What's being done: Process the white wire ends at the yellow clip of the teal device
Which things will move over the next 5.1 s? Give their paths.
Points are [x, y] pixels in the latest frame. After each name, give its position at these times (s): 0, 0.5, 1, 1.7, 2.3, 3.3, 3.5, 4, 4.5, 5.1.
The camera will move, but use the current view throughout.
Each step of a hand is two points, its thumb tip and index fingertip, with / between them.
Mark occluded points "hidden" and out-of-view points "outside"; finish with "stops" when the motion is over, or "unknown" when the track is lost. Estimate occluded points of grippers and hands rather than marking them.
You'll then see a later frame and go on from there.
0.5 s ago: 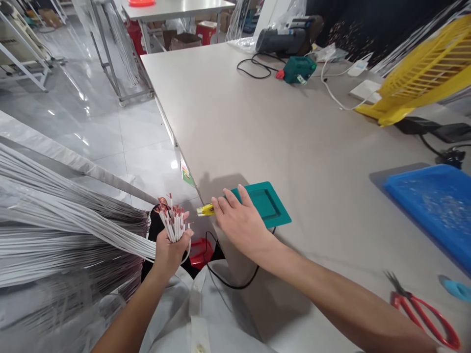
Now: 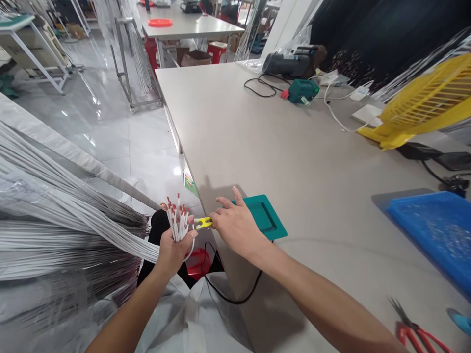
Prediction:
bundle of white wires with red tips: [178, 224] [183, 224] [180, 226] [165, 241] [172, 237] [179, 238] [179, 238] [179, 246] [181, 258] [162, 248]
left hand: [196, 232]/[192, 217] [199, 232]/[195, 221] [194, 233]/[193, 225] [188, 251]/[188, 251] [193, 248]/[189, 245] [195, 247]/[196, 249] [193, 246]/[195, 250] [194, 251]/[195, 259] [194, 264]/[195, 270] [187, 253]/[188, 261]
right hand: [216, 219]/[217, 223] [213, 223]/[214, 220] [207, 233]/[204, 203] [194, 251]/[190, 248] [202, 247]/[196, 248] [202, 239]/[196, 242] [203, 239]/[199, 242] [202, 241]/[203, 252] [199, 262]/[194, 266] [192, 249]/[187, 254]

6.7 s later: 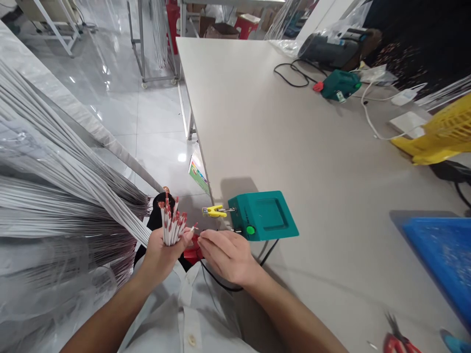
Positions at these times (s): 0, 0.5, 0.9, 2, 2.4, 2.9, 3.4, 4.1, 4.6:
bundle of white wires with red tips: [172, 227] [177, 234] [169, 228] [176, 235] [173, 232] [177, 223] [182, 208] [188, 210] [175, 214]
left hand: [192, 232]/[190, 241] [196, 239]/[196, 247] [192, 234]/[192, 238] [197, 239]/[194, 243] [196, 237]/[195, 238] [198, 230]/[195, 215] [204, 217]/[200, 204] [204, 220]/[201, 207] [196, 223]/[191, 211]
right hand: [206, 247]/[196, 244] [201, 236]/[195, 240] [210, 232]/[204, 229] [200, 236]/[194, 237] [209, 232]/[204, 230] [219, 225]/[215, 214] [222, 215]/[224, 209] [216, 224]/[216, 198] [212, 226]/[213, 203]

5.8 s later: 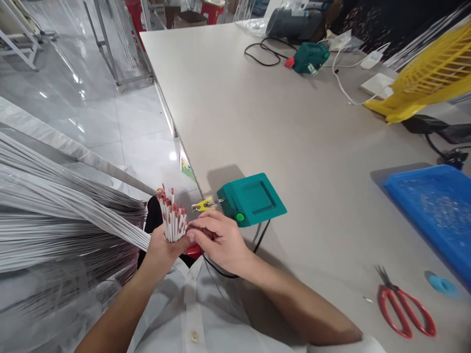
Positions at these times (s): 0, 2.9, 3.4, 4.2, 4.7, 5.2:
bundle of white wires with red tips: [174, 223] hidden hidden [125, 252] [175, 219] [174, 220]
right hand: [193, 230]/[188, 229] [192, 275]/[189, 277] [171, 238]/[170, 239] [168, 243]/[163, 246] [186, 230]/[187, 238] [187, 235]/[174, 243]

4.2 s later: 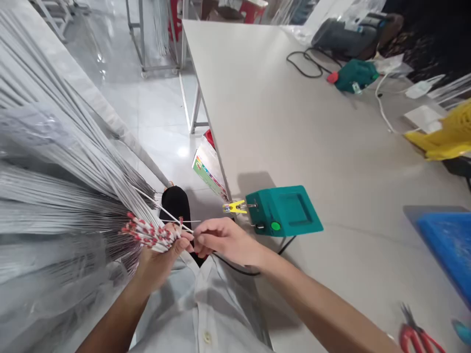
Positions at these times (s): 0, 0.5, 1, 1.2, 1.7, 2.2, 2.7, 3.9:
bundle of white wires with red tips: [156, 236] [211, 213] [208, 214] [201, 215] [213, 223] [201, 221] [200, 220] [201, 226]
left hand: [186, 238]/[189, 242] [233, 224]/[230, 215] [231, 219]/[234, 217] [228, 216]/[227, 215] [231, 226]/[229, 222] [230, 226]/[225, 224] [228, 232]/[223, 238] [224, 229]/[224, 236]
right hand: [199, 235]/[191, 238] [222, 226]/[219, 235] [217, 232]/[204, 237] [220, 230]/[209, 235] [237, 218]/[231, 221] [246, 219]/[238, 213] [241, 232]/[235, 235] [235, 222]/[228, 229]

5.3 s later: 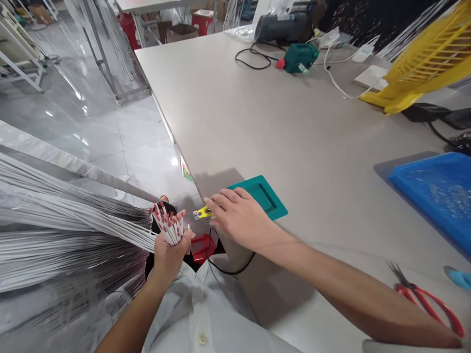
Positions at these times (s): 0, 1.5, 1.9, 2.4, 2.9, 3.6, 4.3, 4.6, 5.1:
bundle of white wires with red tips: [171, 228] [161, 227] [161, 233] [176, 236] [155, 231] [169, 239] [171, 242] [165, 243] [164, 244]
left hand: [192, 230]/[188, 216] [184, 228]/[182, 224] [188, 240]/[189, 241] [199, 244]/[194, 249] [178, 230]/[181, 231] [195, 240]/[193, 236] [196, 241]/[194, 239] [192, 249]/[191, 251] [190, 241]/[194, 245]
right hand: [212, 217]/[208, 206] [203, 224]/[199, 216] [193, 235]/[190, 237] [194, 231]/[190, 229] [197, 228]/[201, 237] [198, 232]/[195, 235] [199, 239]/[192, 226] [192, 246]/[191, 249] [195, 241]/[190, 241]

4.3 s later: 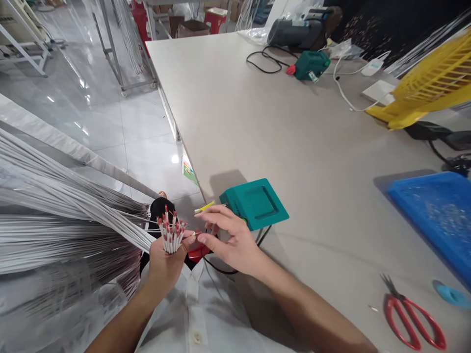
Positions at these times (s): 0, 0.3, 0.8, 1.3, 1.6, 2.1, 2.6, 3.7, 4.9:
bundle of white wires with red tips: [171, 236] [166, 237] [164, 238] [168, 243] [168, 240] [168, 226] [173, 218] [165, 222] [180, 231]
left hand: [197, 237]/[194, 236] [192, 245]/[191, 247] [191, 237]/[194, 242] [194, 236]/[193, 236] [195, 235]/[192, 235] [190, 228]/[185, 216] [195, 222]/[190, 207] [189, 225]/[186, 223] [203, 239]/[200, 246]
right hand: [201, 235]/[195, 222] [194, 242]/[193, 245] [196, 237]/[190, 237] [196, 231]/[201, 245] [199, 233]/[194, 233] [211, 221]/[207, 213] [217, 204]/[218, 211] [204, 226]/[204, 208] [198, 228]/[198, 236]

